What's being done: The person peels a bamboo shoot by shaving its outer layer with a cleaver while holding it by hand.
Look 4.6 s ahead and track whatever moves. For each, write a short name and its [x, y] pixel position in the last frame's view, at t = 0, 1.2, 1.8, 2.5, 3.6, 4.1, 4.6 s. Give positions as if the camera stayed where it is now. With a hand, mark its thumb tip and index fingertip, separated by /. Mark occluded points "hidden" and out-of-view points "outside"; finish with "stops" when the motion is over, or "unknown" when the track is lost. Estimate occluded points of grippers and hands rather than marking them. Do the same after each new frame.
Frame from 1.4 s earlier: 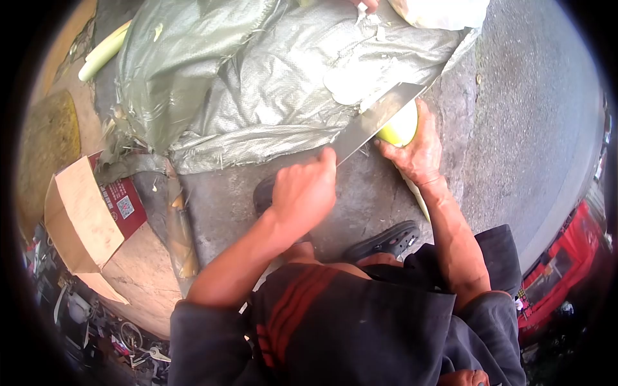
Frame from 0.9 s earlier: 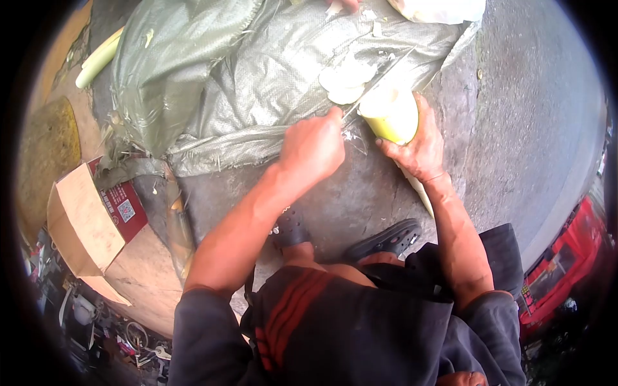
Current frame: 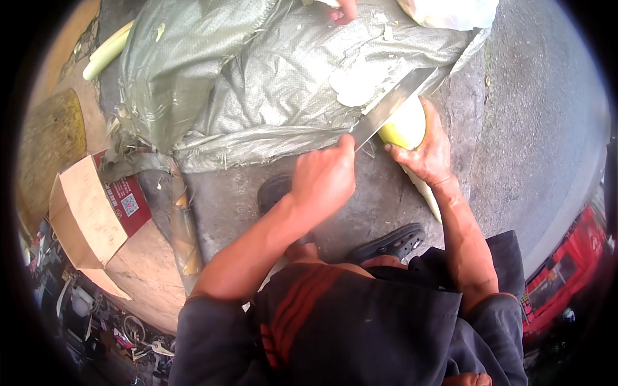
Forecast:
long steel cleaver: [384, 108] [359, 147] [366, 141] [392, 96] [390, 112] [399, 88] [406, 75]
left hand: [344, 161]/[342, 152] [312, 201]/[309, 194] [316, 197]/[315, 189] [351, 137]/[349, 129] [344, 165]/[342, 157] [359, 129]/[357, 119] [364, 118]/[363, 108]
right hand: [391, 146]/[421, 98] [385, 146]/[420, 102] [387, 145]/[420, 102] [388, 145]/[421, 103] [392, 141]/[425, 101] [392, 140]/[425, 100] [389, 150]/[428, 111]

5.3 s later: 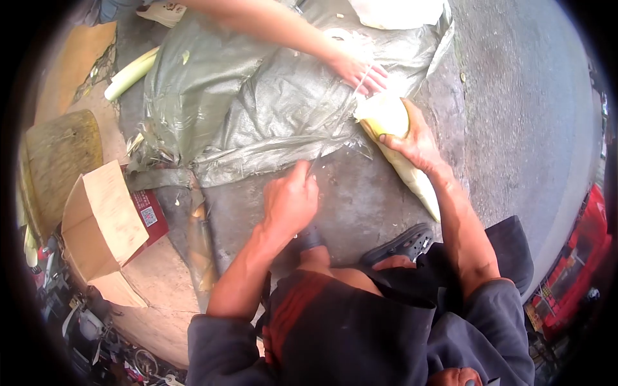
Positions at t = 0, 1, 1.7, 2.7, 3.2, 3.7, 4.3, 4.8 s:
long steel cleaver: [340, 118] [355, 148] [365, 146] [360, 141] [359, 147] [373, 117] [379, 99] [377, 87]
left hand: [311, 176]/[308, 170] [308, 198]/[306, 191] [320, 203]/[320, 195] [322, 194]/[319, 188] [309, 204]/[311, 196] [336, 167]/[333, 159] [344, 139]/[342, 132] [346, 124]/[345, 119]

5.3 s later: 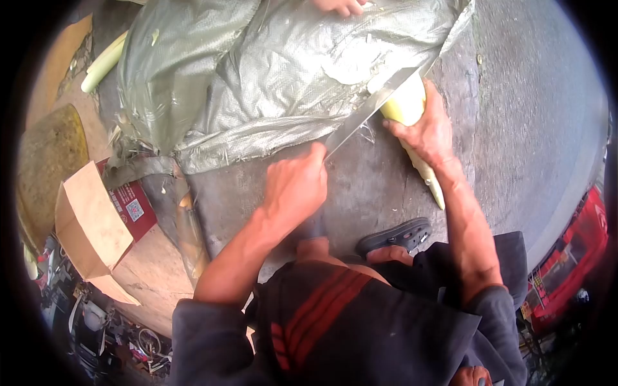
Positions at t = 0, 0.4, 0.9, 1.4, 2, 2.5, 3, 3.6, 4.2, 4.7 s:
long steel cleaver: [367, 110] [359, 134] [361, 128] [378, 88] [375, 104] [374, 116] [385, 80] [373, 67] [367, 133] [371, 129]
left hand: [320, 164]/[317, 159] [309, 193]/[308, 185] [315, 189]/[312, 183] [337, 139]/[334, 132] [328, 158]/[324, 151] [328, 176]/[325, 169] [347, 129]/[344, 124] [337, 109]/[334, 103] [321, 193]/[318, 186] [324, 191]/[320, 186]
right hand: [390, 124]/[425, 79] [389, 129]/[418, 84] [380, 130]/[412, 85] [382, 131]/[414, 85] [391, 125]/[419, 81] [390, 123]/[418, 81] [390, 123]/[418, 81] [392, 130]/[424, 81] [387, 129]/[417, 84] [389, 127]/[417, 81]

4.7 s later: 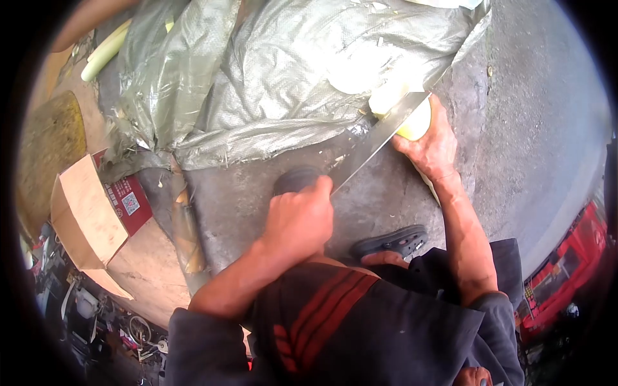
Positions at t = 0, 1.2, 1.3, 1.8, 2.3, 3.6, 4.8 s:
long steel cleaver: [377, 138] [408, 71] [401, 65] [359, 126] [375, 147] [416, 84] [372, 153]
left hand: [324, 198]/[320, 193] [373, 111]/[370, 103] [365, 103]/[361, 97] [329, 170]/[323, 160] [319, 199]/[317, 192] [368, 125]/[368, 118] [317, 205]/[314, 199]
right hand: [394, 135]/[426, 90] [394, 136]/[428, 93] [396, 136]/[433, 93] [402, 145]/[429, 95] [394, 135]/[431, 94] [394, 135]/[433, 94] [394, 141]/[438, 100]

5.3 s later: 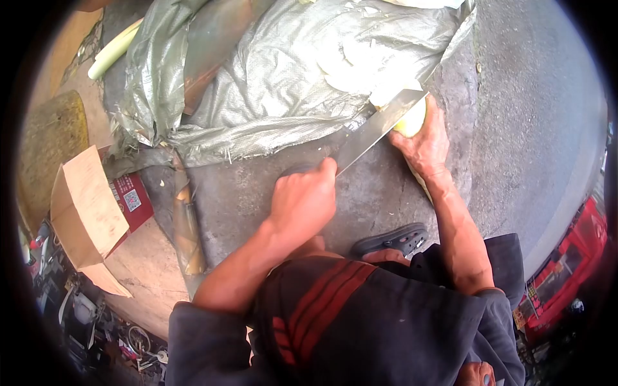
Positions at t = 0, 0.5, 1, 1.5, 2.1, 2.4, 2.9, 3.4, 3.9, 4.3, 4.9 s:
long steel cleaver: [377, 128] [397, 93] [408, 79] [388, 65] [365, 140] [378, 125] [393, 88] [373, 125] [376, 116] [391, 88] [358, 87]
left hand: [325, 182]/[323, 176] [351, 136]/[350, 129] [365, 115]/[365, 109] [347, 102]/[346, 95] [316, 191]/[314, 185] [328, 178]/[325, 173] [351, 130]/[347, 125] [324, 179]/[320, 171] [330, 167]/[329, 159] [352, 129]/[349, 123] [328, 124]/[325, 118]

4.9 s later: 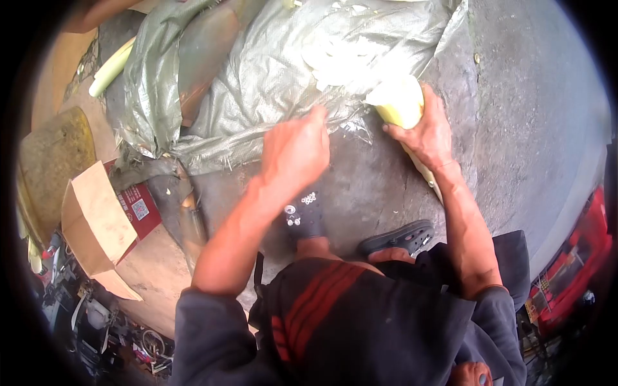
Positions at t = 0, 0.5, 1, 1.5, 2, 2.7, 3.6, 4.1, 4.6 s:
long steel cleaver: [348, 89] [361, 136] [377, 105] [381, 74] [369, 128] [379, 118] [400, 84] [396, 65] [371, 120]
left hand: [320, 128]/[317, 122] [315, 192]/[312, 186] [340, 153]/[337, 149] [351, 109]/[349, 107] [324, 182]/[319, 177] [334, 172]/[330, 167] [358, 129]/[357, 124] [364, 103]/[362, 98] [328, 170]/[323, 165]

